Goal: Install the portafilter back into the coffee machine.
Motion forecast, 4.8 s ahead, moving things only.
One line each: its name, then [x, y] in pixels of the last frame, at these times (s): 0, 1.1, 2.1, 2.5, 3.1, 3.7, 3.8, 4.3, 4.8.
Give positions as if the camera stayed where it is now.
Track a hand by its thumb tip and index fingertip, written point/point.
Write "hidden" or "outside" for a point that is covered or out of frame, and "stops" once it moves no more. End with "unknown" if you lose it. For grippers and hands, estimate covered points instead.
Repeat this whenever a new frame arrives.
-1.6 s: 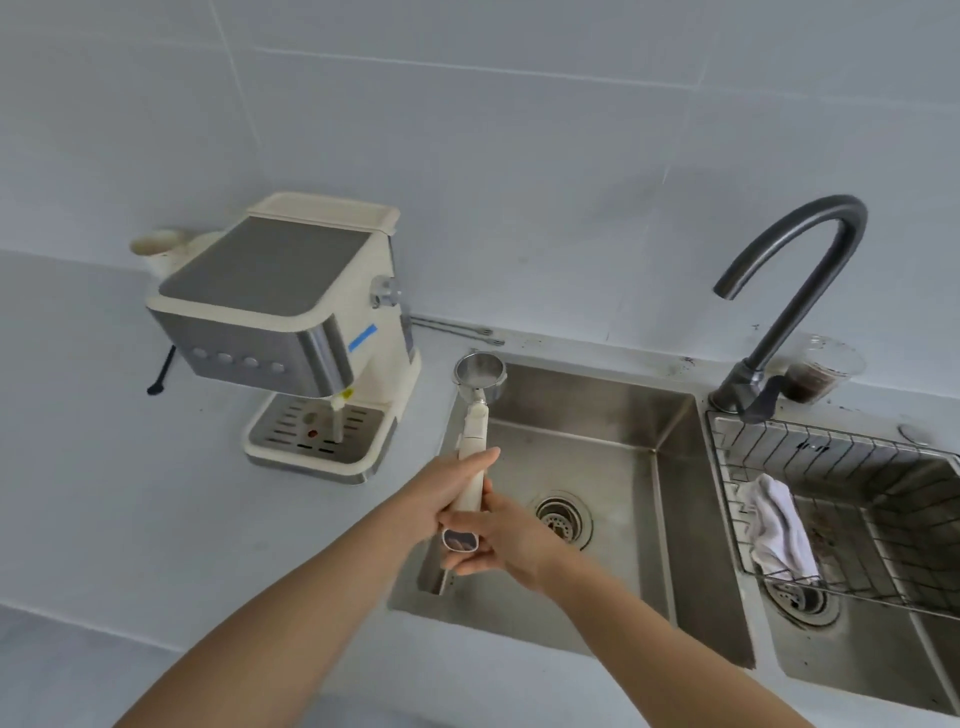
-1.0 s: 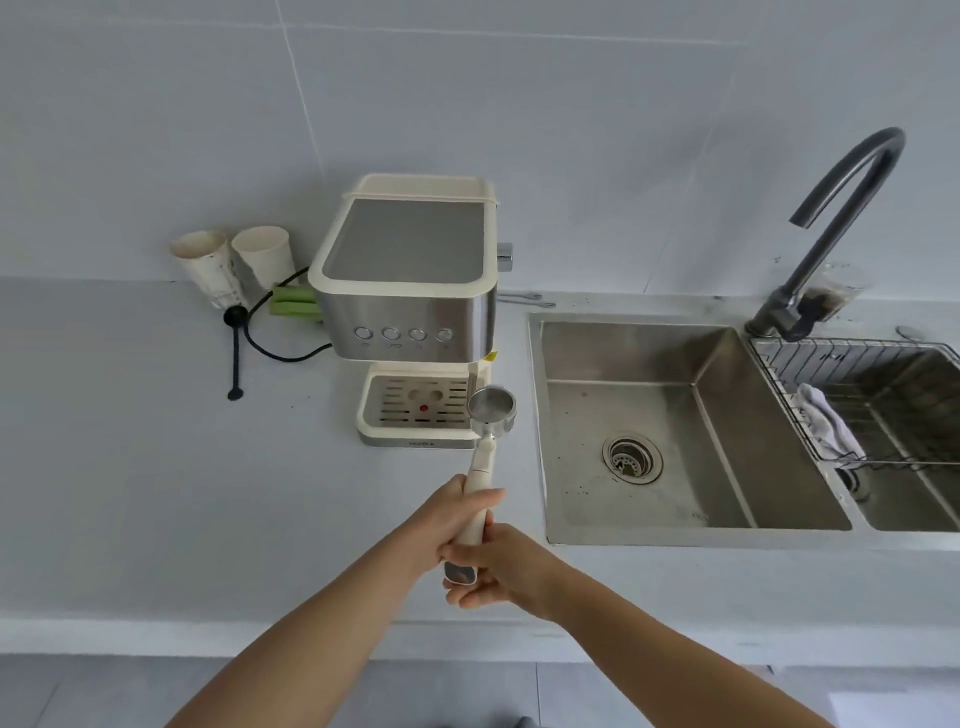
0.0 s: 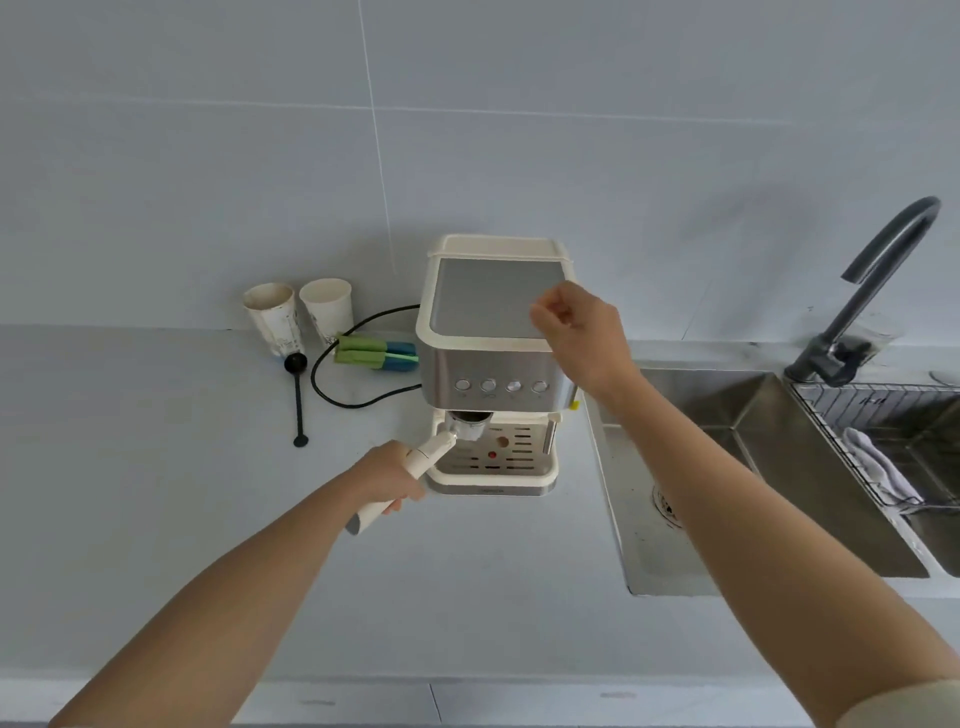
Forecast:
portafilter with cream handle: [425, 456] [418, 409] [425, 411] [421, 405] [458, 434] [481, 436] [485, 437] stops
left hand: [418, 495]/[416, 474] [416, 408]/[412, 397] [429, 408]/[417, 407] [422, 403]/[412, 403] [456, 460]/[452, 446] [481, 467]/[475, 452] [482, 468]/[480, 452] [488, 465]/[475, 445] [510, 460]/[489, 447]
right hand: [537, 306]/[531, 314] [525, 315]/[540, 309] [526, 310]/[547, 308] [526, 309]/[547, 303] stops

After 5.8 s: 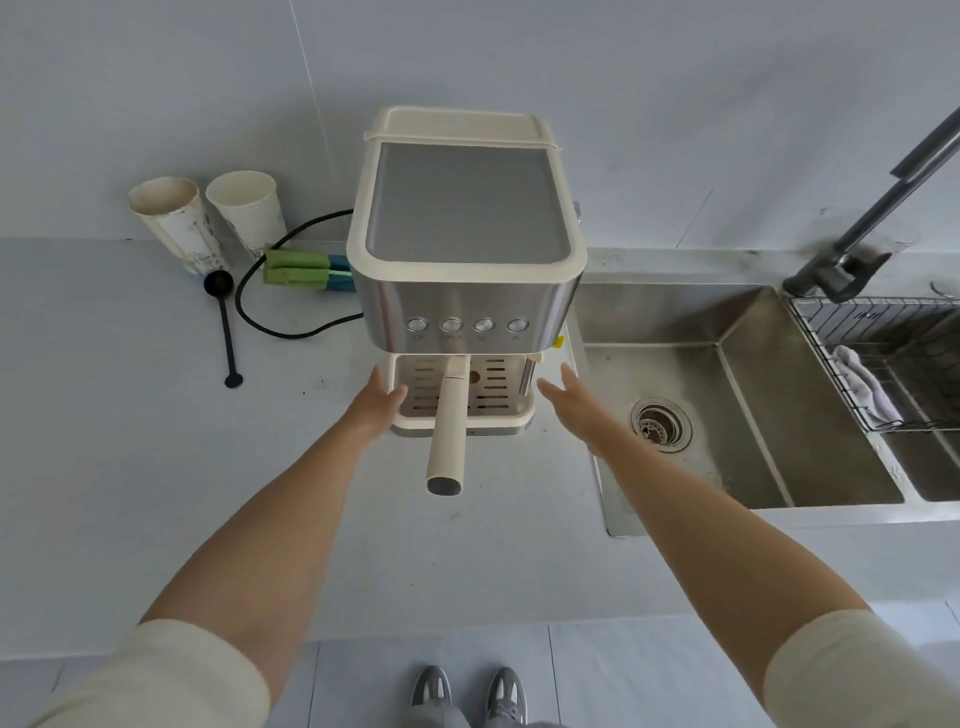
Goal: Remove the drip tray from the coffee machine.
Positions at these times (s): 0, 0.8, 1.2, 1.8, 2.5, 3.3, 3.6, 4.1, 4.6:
cream drip tray with red float: [473, 398] [464, 399] [469, 420] [485, 498] [503, 531] stops
slotted metal drip grate: [477, 386] [477, 386] [473, 412] [485, 493] [502, 524] [502, 523] [501, 520] [477, 517] [363, 508]
left hand: [403, 384]/[380, 367] [388, 401]/[398, 399] [392, 430]/[395, 433] [410, 508]/[414, 485] [425, 539]/[428, 526] [495, 568]/[487, 496] [496, 575]/[484, 510] [465, 558]/[451, 505] [342, 554]/[339, 500]
right hand: [540, 379]/[563, 363] [527, 407]/[508, 387] [539, 425]/[518, 407] [571, 500]/[543, 488] [581, 541]/[566, 540] [521, 567]/[508, 504] [520, 570]/[508, 510] [489, 557]/[483, 501] [370, 552]/[371, 494]

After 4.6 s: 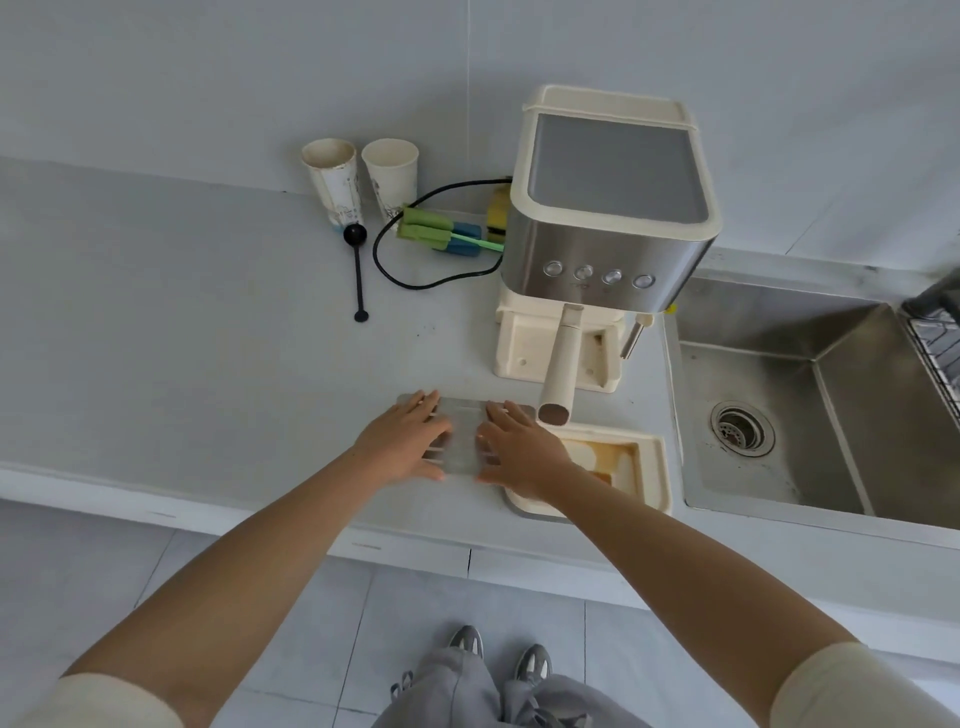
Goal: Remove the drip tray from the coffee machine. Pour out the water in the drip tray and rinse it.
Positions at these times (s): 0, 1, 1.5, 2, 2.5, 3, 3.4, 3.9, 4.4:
cream drip tray with red float: [594, 470] [594, 470] [594, 470] [586, 471] [613, 468] [723, 447] [847, 394] [915, 354] [898, 335]
slotted metal drip grate: [463, 437] [437, 448] [421, 445] stops
left hand: [449, 466]/[447, 424] [415, 472]/[416, 431] [502, 484]/[485, 404] [545, 525]/[527, 432] [569, 517]/[555, 422] [677, 487]/[675, 396] [806, 428]/[789, 349] [877, 383]/[835, 311] [877, 329]/[837, 279]
right hand: [473, 469]/[475, 423] [442, 476]/[448, 428] [523, 459]/[549, 395] [599, 528]/[651, 444] [629, 525]/[666, 446] [736, 503]/[777, 431] [863, 444]/[879, 379] [938, 397]/[932, 354] [906, 377]/[897, 363]

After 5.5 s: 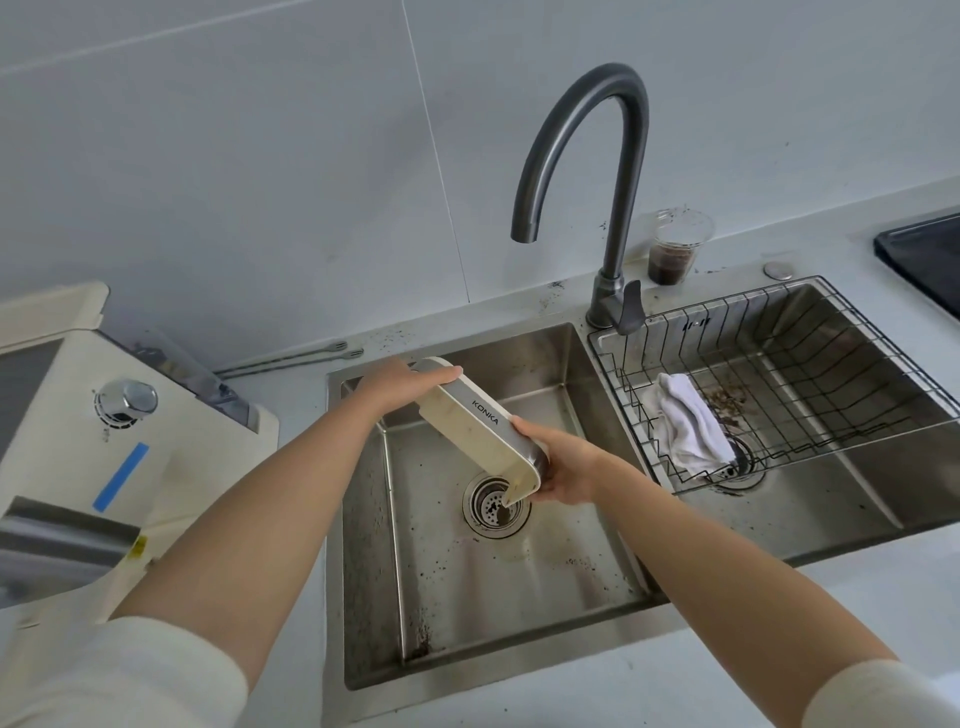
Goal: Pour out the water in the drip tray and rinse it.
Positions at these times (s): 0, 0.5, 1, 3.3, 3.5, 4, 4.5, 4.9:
cream drip tray with red float: [477, 426] [474, 447] [485, 430] [509, 365] [510, 366] [512, 369] [523, 382] [537, 370]
left hand: [462, 369]/[423, 378] [462, 380]/[413, 393] [451, 374]/[426, 405] [460, 369]/[458, 372] [461, 370]/[461, 374] [464, 373]/[465, 375] [469, 384]/[469, 387] [478, 368]/[488, 374]
right hand: [506, 425]/[505, 454] [513, 420]/[517, 464] [516, 410]/[530, 443] [621, 302]/[616, 294] [617, 305]/[619, 296] [623, 308]/[623, 298] [582, 321]/[579, 338] [591, 314]/[589, 335]

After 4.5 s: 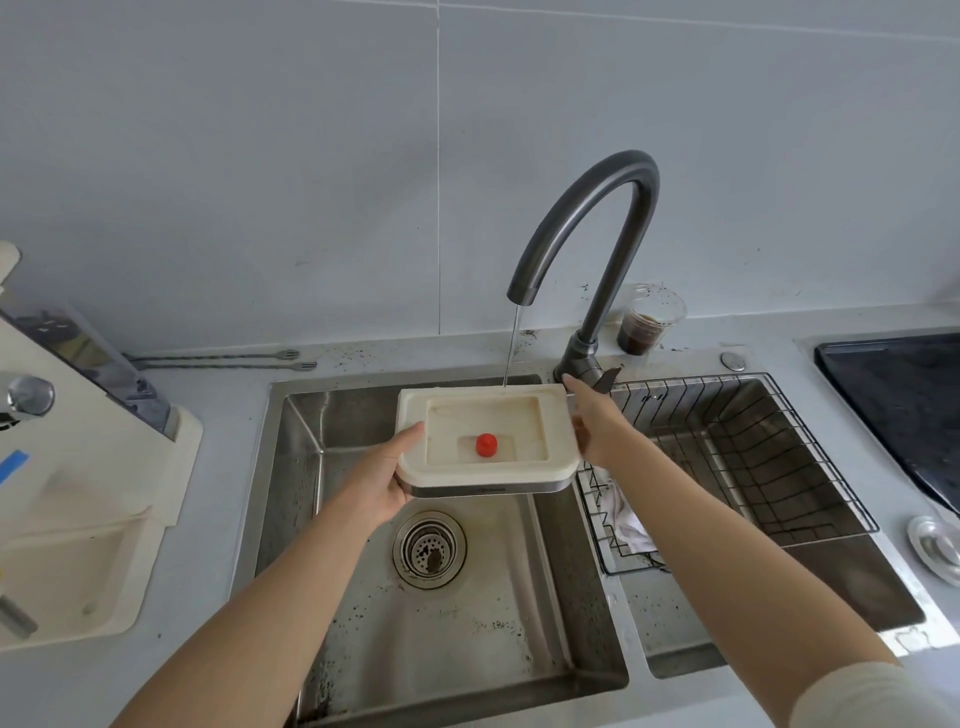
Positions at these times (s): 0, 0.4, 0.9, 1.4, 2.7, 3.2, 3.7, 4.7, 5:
cream drip tray with red float: [486, 437] [503, 428] [519, 412] [483, 398] [467, 417] [478, 392] [482, 384] [507, 396] [534, 402]
left hand: [429, 429]/[428, 433] [442, 414]/[451, 421] [456, 400]/[466, 411] [425, 383]/[429, 378] [405, 408]/[415, 418] [422, 388]/[416, 375] [423, 364]/[426, 374] [428, 359]/[438, 397] [455, 363]/[462, 400]
right hand: [555, 382]/[548, 398] [565, 378]/[560, 399] [590, 352]/[581, 372] [561, 358]/[541, 367] [539, 367]/[528, 372] [556, 358]/[536, 359] [559, 349]/[546, 361] [568, 398]/[562, 403] [595, 407]/[584, 411]

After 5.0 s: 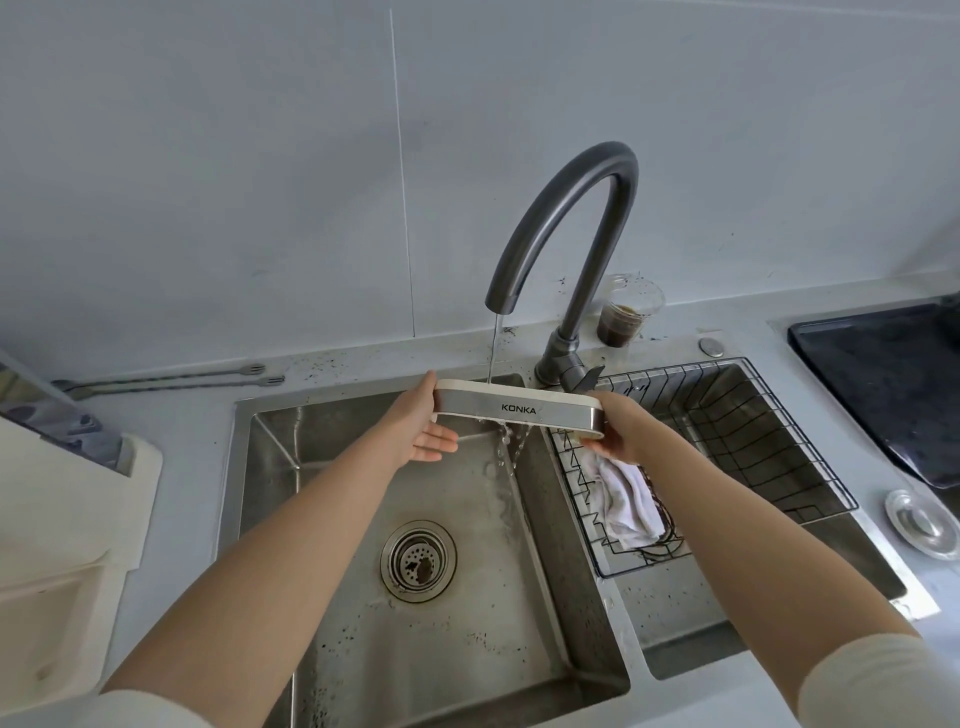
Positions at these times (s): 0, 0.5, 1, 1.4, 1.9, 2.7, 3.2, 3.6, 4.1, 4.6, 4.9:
cream drip tray with red float: [518, 407] [493, 411] [421, 409] [429, 402] [445, 412] [429, 408] [430, 388] [428, 388] [429, 395] [424, 400] [409, 418]
left hand: [434, 372]/[443, 408] [414, 383]/[428, 411] [348, 388]/[350, 400] [373, 414]/[379, 405] [390, 411]/[393, 404] [378, 399]/[371, 391] [396, 385]/[374, 366] [407, 394]/[380, 364] [408, 400]/[380, 377] [413, 417]/[381, 388] [389, 475]/[372, 446]
right hand: [580, 407]/[570, 412] [559, 403]/[552, 408] [491, 383]/[488, 385] [505, 391]/[500, 357] [523, 408]/[516, 376] [504, 419]/[494, 389] [568, 389]/[563, 387] [626, 335]/[586, 362] [619, 327]/[599, 355] [612, 330]/[587, 355] [616, 332]/[590, 354]

